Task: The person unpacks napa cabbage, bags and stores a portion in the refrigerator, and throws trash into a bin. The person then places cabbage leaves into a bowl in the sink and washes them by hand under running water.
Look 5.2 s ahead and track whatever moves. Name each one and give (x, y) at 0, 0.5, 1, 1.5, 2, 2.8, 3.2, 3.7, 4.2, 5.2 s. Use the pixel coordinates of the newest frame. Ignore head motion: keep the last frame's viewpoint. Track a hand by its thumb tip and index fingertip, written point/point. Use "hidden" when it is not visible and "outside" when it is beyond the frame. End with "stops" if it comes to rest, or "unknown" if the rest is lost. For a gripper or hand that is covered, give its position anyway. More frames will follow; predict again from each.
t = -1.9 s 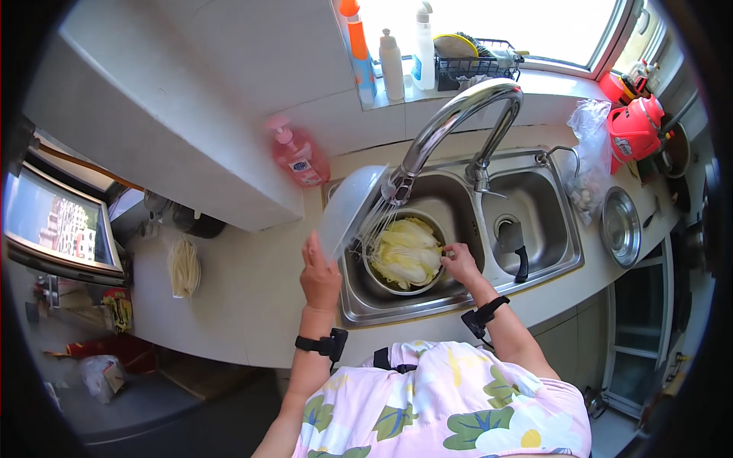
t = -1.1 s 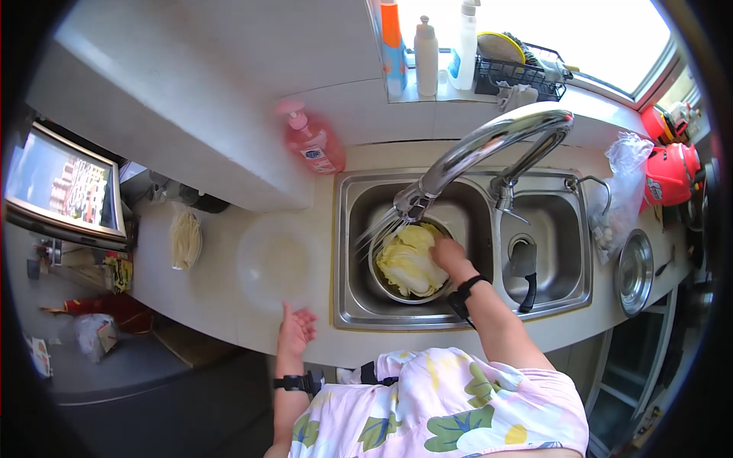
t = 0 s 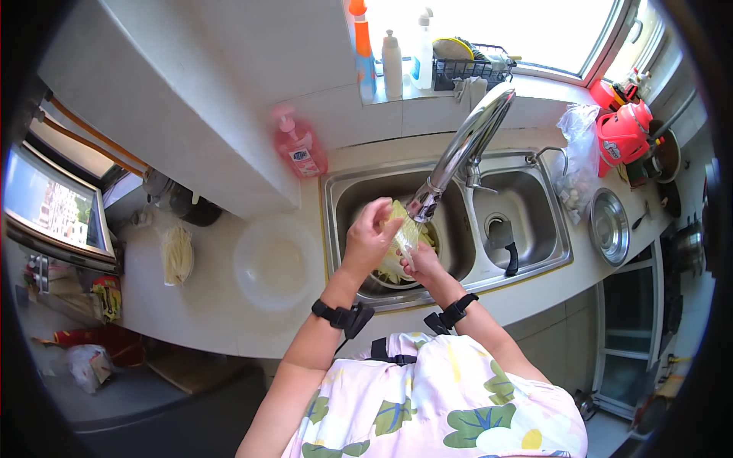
napa cabbage leaf: (404, 231) (379, 224) (396, 227) (393, 237) (392, 248) (390, 246) (389, 246) (380, 238) (361, 237) (384, 239)
left hand: (403, 223)/(391, 209) (386, 243)/(385, 241) (396, 254)/(397, 255) (392, 254)/(394, 258) (386, 264)/(388, 264) (387, 251)/(389, 251) (389, 253)/(391, 251) (382, 247)/(385, 246) (371, 252)/(373, 249) (385, 250)/(384, 249)
right hand: (404, 248)/(400, 240) (390, 253)/(387, 250) (399, 252)/(396, 246) (396, 260)/(392, 258) (407, 260)/(406, 264) (394, 256)/(390, 254) (392, 257)/(386, 252) (391, 250)/(385, 248) (427, 229)/(427, 226) (469, 199)/(473, 199)

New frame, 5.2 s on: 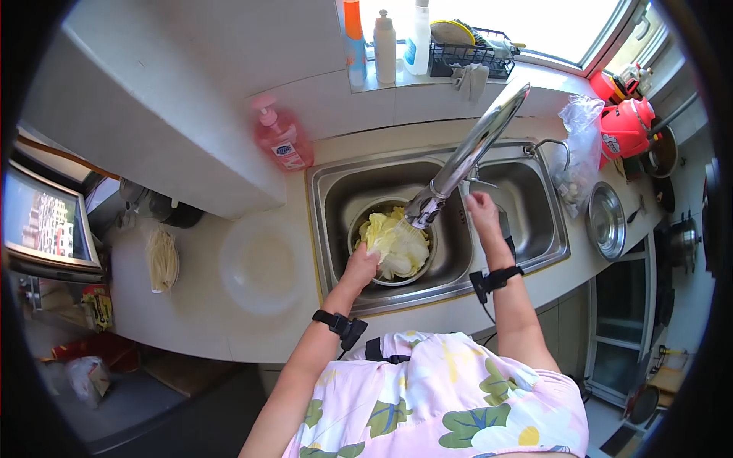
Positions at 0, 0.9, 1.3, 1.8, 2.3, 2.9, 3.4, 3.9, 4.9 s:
napa cabbage leaf: (377, 237) (261, 260) (249, 269) stops
small napa cabbage leaf: hidden (400, 220) (397, 219) (386, 219) (385, 234) (387, 240) (376, 223) (394, 230) (397, 245)
left hand: (379, 250)/(377, 248) (264, 276)/(248, 262) (360, 260)/(351, 247) (393, 217)/(397, 220) (393, 242)/(395, 234) (383, 242)/(386, 230) (382, 225)/(387, 228) (397, 228)/(397, 225) (386, 251)/(380, 234)
right hand: (467, 194)/(470, 194) (393, 235)/(397, 221) (411, 228)/(408, 226) (488, 175)/(496, 166) (445, 214)/(452, 199) (389, 214)/(395, 199) (401, 212)/(414, 193) (401, 233)/(403, 234) (409, 239)/(411, 229)

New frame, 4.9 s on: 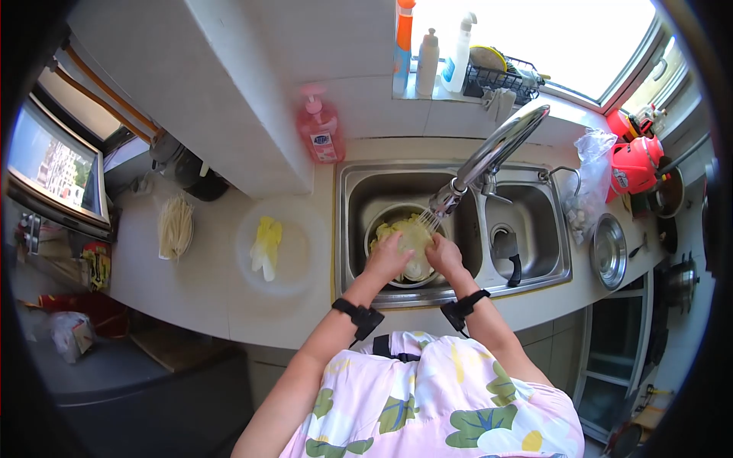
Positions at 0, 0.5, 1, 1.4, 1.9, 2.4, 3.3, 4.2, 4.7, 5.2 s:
translucent plastic bowl: (282, 247) (299, 250) (326, 234) stops
small napa cabbage leaf: (415, 244) (431, 258) (419, 254) (406, 230) (395, 219) (319, 226) stops
napa cabbage leaf: hidden hidden hidden hidden hidden hidden (425, 226) (404, 228) (412, 243) (419, 249)
left hand: (406, 246)/(401, 230) (346, 262)/(340, 246) (372, 261)/(362, 242) (399, 236)/(398, 231) (384, 226)/(384, 223) (360, 249)/(355, 234) (422, 233)/(428, 241) (401, 240)/(399, 233) (408, 241)/(408, 236) (419, 254)/(418, 245)
right hand: (427, 240)/(429, 232) (439, 255)/(444, 253) (421, 256)/(420, 255) (411, 235)/(410, 228) (426, 245)/(432, 237) (415, 246)/(423, 232) (439, 219)/(426, 219) (426, 240)/(425, 240) (416, 247)/(412, 240) (418, 258)/(413, 246)

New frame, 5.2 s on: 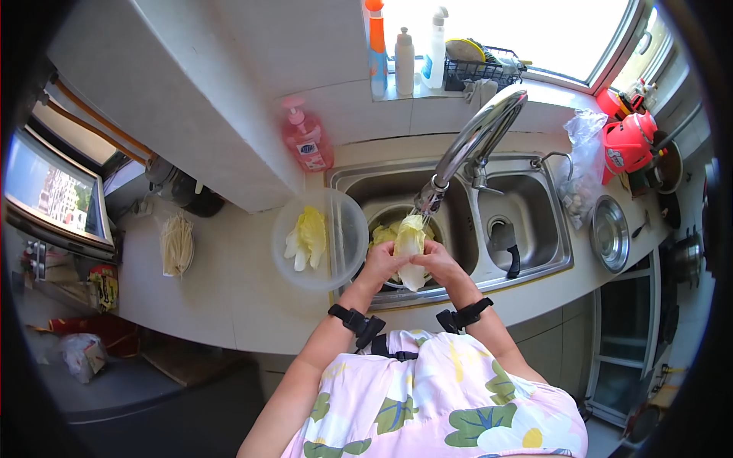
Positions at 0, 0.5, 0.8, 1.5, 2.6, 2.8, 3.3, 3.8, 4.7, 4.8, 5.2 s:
translucent plastic bowl: (320, 238) (320, 238) (320, 238) (320, 238) (320, 238) (320, 238) (320, 238) (320, 238) (320, 238) (320, 238) (349, 247)
napa cabbage leaf: (410, 248) (408, 244) (408, 238) (411, 232) (411, 217) (409, 212) (403, 218) (351, 202) (321, 262) stops
left hand: (410, 253)/(410, 245) (410, 254)/(412, 245) (404, 249)/(409, 240) (410, 250)/(410, 239) (411, 243)/(409, 229) (413, 238)/(410, 224) (401, 237)/(403, 230) (337, 236)/(328, 216) (393, 245)/(390, 233) (402, 238)/(397, 228) (403, 250)/(395, 243)
right hand: (410, 257)/(405, 246) (408, 259)/(401, 246) (413, 249)/(405, 237) (413, 241)/(410, 233) (417, 230)/(411, 224) (414, 229)/(411, 217) (432, 237)/(429, 233) (430, 249)/(431, 244) (424, 238)/(416, 232) (423, 239)/(413, 231) (410, 246)/(406, 243)

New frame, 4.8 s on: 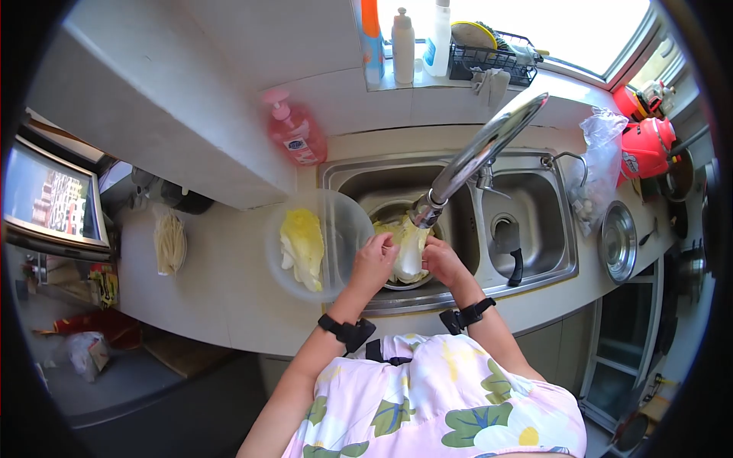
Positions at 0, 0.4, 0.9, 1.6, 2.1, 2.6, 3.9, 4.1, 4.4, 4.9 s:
translucent plastic bowl: (320, 244) (340, 253) (361, 258) (320, 271) (288, 258) stops
napa cabbage leaf: (411, 244) (407, 245) (411, 241) (416, 251) (420, 241) (402, 229) (405, 244) (405, 248) (373, 240) (285, 240)
left hand: (396, 247)/(392, 236) (398, 258)/(389, 250) (343, 274)/(347, 252) (295, 301)/(298, 292) (256, 293)/(243, 291) (395, 233)/(390, 221) (398, 251)/(399, 254) (399, 262)/(396, 260) (362, 248)/(360, 235) (298, 267)/(288, 249)
right hand: (420, 247)/(410, 237) (406, 253)/(402, 249) (408, 255)/(404, 244) (410, 261)/(409, 254) (414, 239)/(409, 233) (402, 248)/(397, 234) (416, 243)/(409, 238) (416, 244)/(410, 239) (420, 249)/(420, 244) (410, 255)/(413, 247)

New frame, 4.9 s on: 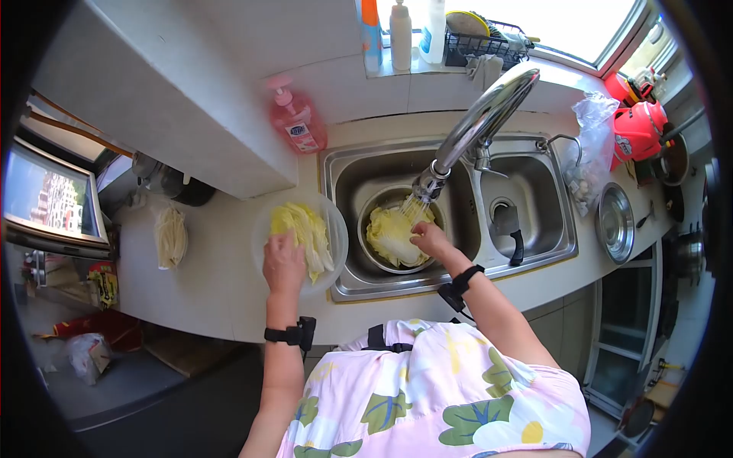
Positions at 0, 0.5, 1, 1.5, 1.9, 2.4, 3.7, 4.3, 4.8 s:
napa cabbage leaf: (287, 227) (274, 235) (274, 235) (274, 235) (274, 235) (274, 235) (274, 235) hidden hidden
broad napa cabbage leaf: hidden (409, 227) (416, 214) (404, 210) (404, 211) (410, 216) (383, 234) (278, 232) (278, 232)
napa cabbage leaf: hidden hidden (373, 216) (373, 216) (373, 216) (373, 216) (373, 216) (377, 213) (411, 218)
left hand: (302, 249)/(291, 232) (341, 233)/(336, 211) (417, 227)/(413, 226) (402, 232)/(397, 226) (400, 235)/(402, 239) (406, 238)/(407, 248) (362, 245)/(362, 241) (316, 256)/(303, 234) (413, 243)/(413, 245)
right hand: (412, 237)/(414, 230) (406, 228)/(407, 217) (436, 209)/(417, 209) (408, 223)/(405, 218) (411, 225)/(405, 222) (408, 228)/(404, 222) (415, 235)/(422, 226) (375, 232)/(372, 220) (417, 225)/(424, 210)

